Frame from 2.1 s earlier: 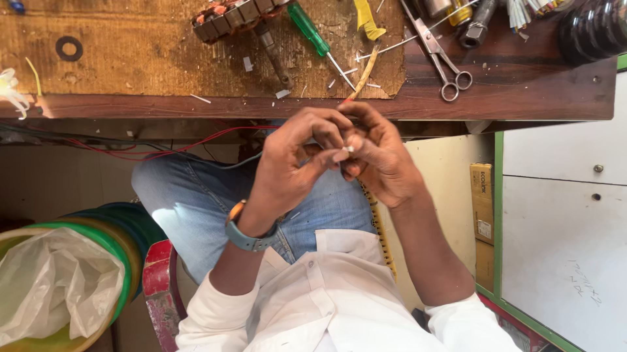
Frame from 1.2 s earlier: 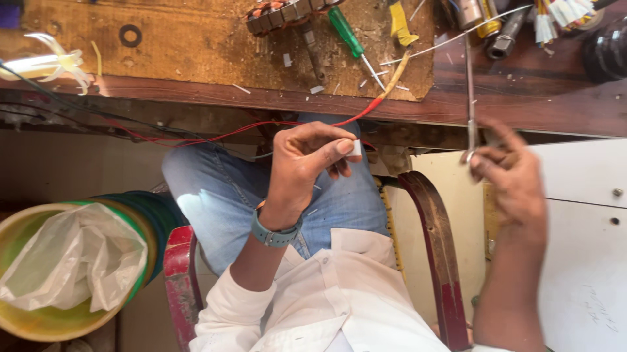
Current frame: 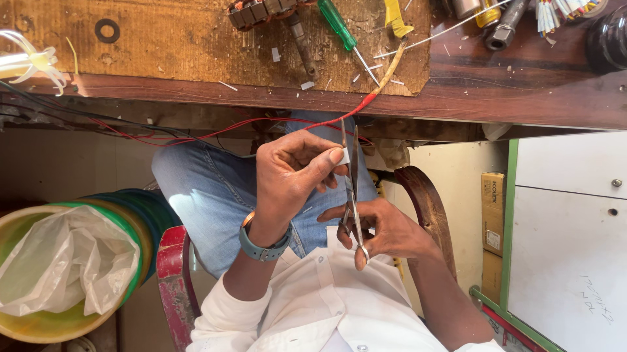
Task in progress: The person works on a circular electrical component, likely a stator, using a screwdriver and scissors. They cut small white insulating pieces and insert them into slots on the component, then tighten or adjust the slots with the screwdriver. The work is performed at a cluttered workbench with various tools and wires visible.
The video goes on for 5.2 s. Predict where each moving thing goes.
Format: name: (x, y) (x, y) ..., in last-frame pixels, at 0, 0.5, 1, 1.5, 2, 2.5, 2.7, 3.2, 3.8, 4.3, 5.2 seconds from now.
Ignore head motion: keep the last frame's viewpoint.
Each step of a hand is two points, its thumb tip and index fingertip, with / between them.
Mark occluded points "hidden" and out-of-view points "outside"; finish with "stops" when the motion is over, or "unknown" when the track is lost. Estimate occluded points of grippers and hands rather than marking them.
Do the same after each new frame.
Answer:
metal scissors: (353, 196) (351, 191) (344, 191) (461, 123) (463, 76) stops
copper-wound stator with shaft: (276, 9) (276, 9) (276, 9) (276, 9) (276, 9) (276, 9) (276, 9) outside outside (288, 1) outside
small white insulating paper piece: (343, 156) (337, 150) (327, 146) (317, 134) (329, 161) (358, 159) (362, 141) (413, 17) outside (297, 33) outside
left hand: (336, 152)/(337, 152) (330, 145)/(332, 145) (321, 140)/(323, 141) (305, 135)/(312, 133) (315, 163)/(323, 162) (345, 157)/(354, 159) (351, 139)/(361, 144) outside outside outside outside
right hand: (354, 275)/(323, 224) (357, 265)/(333, 226) (354, 262)/(334, 236) (442, 178)/(441, 147) (466, 95)/(472, 74) (368, 173)/(360, 153) (382, 146)/(377, 129) (411, 13)/(423, 6) outside (303, 25)/(311, 19) outside

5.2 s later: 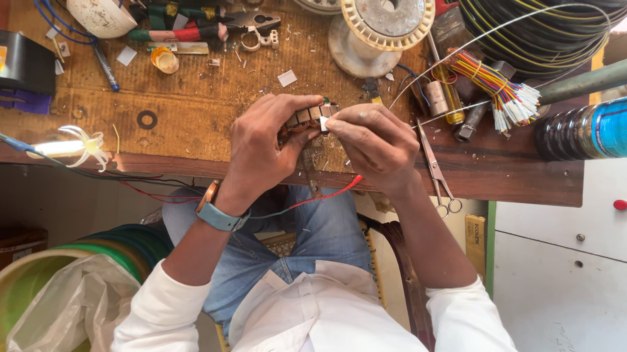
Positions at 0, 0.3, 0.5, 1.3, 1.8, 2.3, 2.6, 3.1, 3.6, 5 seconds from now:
copper-wound stator with shaft: (307, 118) (307, 120) (309, 122) (307, 120) (311, 119) (318, 114) (318, 114) (304, 142) (303, 151) (307, 148)
small white insulating paper piece: (324, 124) (323, 126) (320, 130) (309, 128) (310, 129) (305, 131) (302, 144) (296, 167) (296, 173) (305, 166)
left hand: (318, 133)/(319, 101) (315, 134)/(316, 102) (314, 136)/(319, 102) (303, 135)/(309, 104) (309, 137)/(313, 105) (305, 137)/(307, 106) (304, 141)/(305, 108) (296, 177)/(290, 136) (293, 175)/(279, 146) (305, 172)/(290, 152)
right hand: (337, 127)/(334, 120) (333, 127)/(328, 117) (335, 132)/(328, 122) (323, 130)/(320, 121) (329, 143)/(315, 129) (324, 146)/(305, 130) (323, 147)/(302, 131) (295, 169)/(299, 139) (296, 175)/(300, 146) (303, 170)/(310, 151)

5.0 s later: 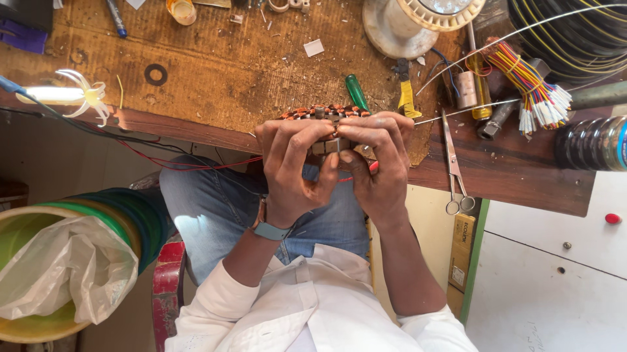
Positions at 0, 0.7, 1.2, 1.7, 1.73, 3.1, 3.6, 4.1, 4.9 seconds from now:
copper-wound stator with shaft: (328, 127) (339, 127) (334, 123) (331, 133) (330, 133) (333, 99) (338, 103) (342, 107) (347, 105)
green-handled screwdriver: (358, 95) (358, 95) (370, 93) (455, 127) (451, 129) (436, 167) (394, 155) (390, 141) hidden
left hand: (338, 151)/(325, 127) (344, 143)/(322, 123) (339, 138)/(320, 103) (336, 166)/(321, 136) (336, 167)/(320, 137) (324, 124)/(324, 95) (326, 135)/(340, 107) (334, 145)/(358, 114) (350, 151)/(369, 118)
right hand: (334, 149)/(346, 129) (386, 151)/(381, 108) (380, 99)/(367, 55) (465, 133)/(477, 110) (466, 135)/(478, 110) (437, 181)/(448, 157) (382, 161)/(395, 139) (393, 156)/(398, 134) (409, 170)/(392, 123)

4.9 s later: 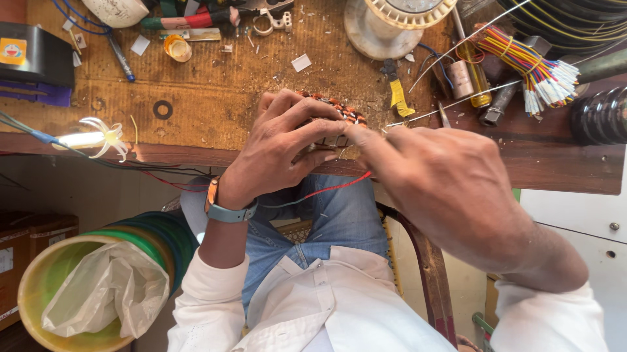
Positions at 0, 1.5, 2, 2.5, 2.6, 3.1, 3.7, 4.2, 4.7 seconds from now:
copper-wound stator with shaft: (325, 117) (340, 114) (340, 115) (336, 115) (333, 114) (329, 113) stops
green-handled screwdriver: hidden (392, 154) (392, 152) (387, 152) (378, 155) (383, 146) (376, 143) stops
left hand: (336, 159)/(346, 127) (344, 158)/(359, 131) (339, 159)/(351, 130) (333, 156)/(345, 129) (329, 153)/(343, 125) stops
right hand: (388, 173)/(363, 130) (390, 165)/(389, 141) (382, 162)/(382, 142) (378, 160)/(374, 142) (373, 164)/(368, 149) (387, 152)/(385, 135) (378, 150)/(376, 131) stops

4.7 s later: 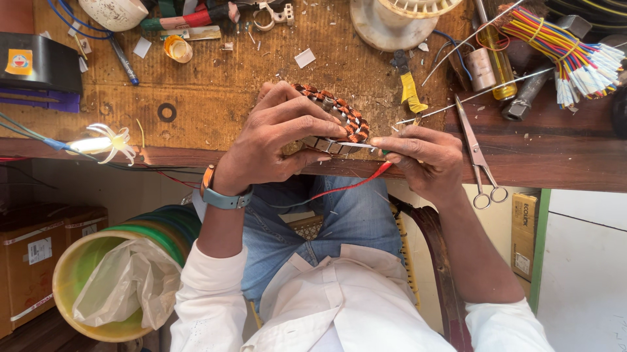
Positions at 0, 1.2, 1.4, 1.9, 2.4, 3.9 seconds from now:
copper-wound stator with shaft: (326, 118) (322, 132) (332, 136) (339, 143) (354, 135) (352, 135)
green-handled screwdriver: (380, 148) (447, 185) (460, 177) (463, 215) (456, 184) (420, 194)
left hand: (328, 160)/(340, 132) (307, 155)/(326, 124) (321, 157)/(331, 114) (327, 173)/(333, 118) (346, 156)/(363, 129) (350, 156)/(365, 128)
right hand: (381, 156)/(380, 137) (445, 187)/(439, 159) (454, 205)/(462, 159) (479, 241)/(463, 208) (451, 198)/(471, 175) (398, 198)/(428, 184)

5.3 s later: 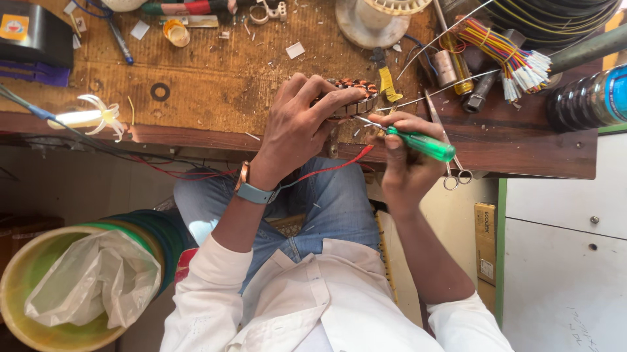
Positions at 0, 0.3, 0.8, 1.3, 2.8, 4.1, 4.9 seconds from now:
metal scissors: (439, 125) (439, 125) (439, 125) (439, 125) (439, 125) (375, 229) (286, 229)
green-handled screwdriver: (407, 139) (454, 113) (332, 66) (332, 66) (332, 66) (332, 66) hidden
small white insulating paper piece: (295, 50) (295, 50) (295, 50) (295, 50) (295, 50) (290, 182) (295, 192)
left hand: (335, 119)/(360, 90) (341, 142)/(342, 83) (329, 130)/(334, 90) (334, 122)/(337, 87) (245, 156)/(244, 150) (282, 184)/(284, 177) (283, 189)/(286, 188)
right hand: (389, 137)/(400, 123) (424, 120)/(432, 101) (358, 119)/(356, 72) (345, 121)/(337, 74) (457, 167)/(474, 160) (360, 257)/(359, 227) (313, 284)/(292, 238)

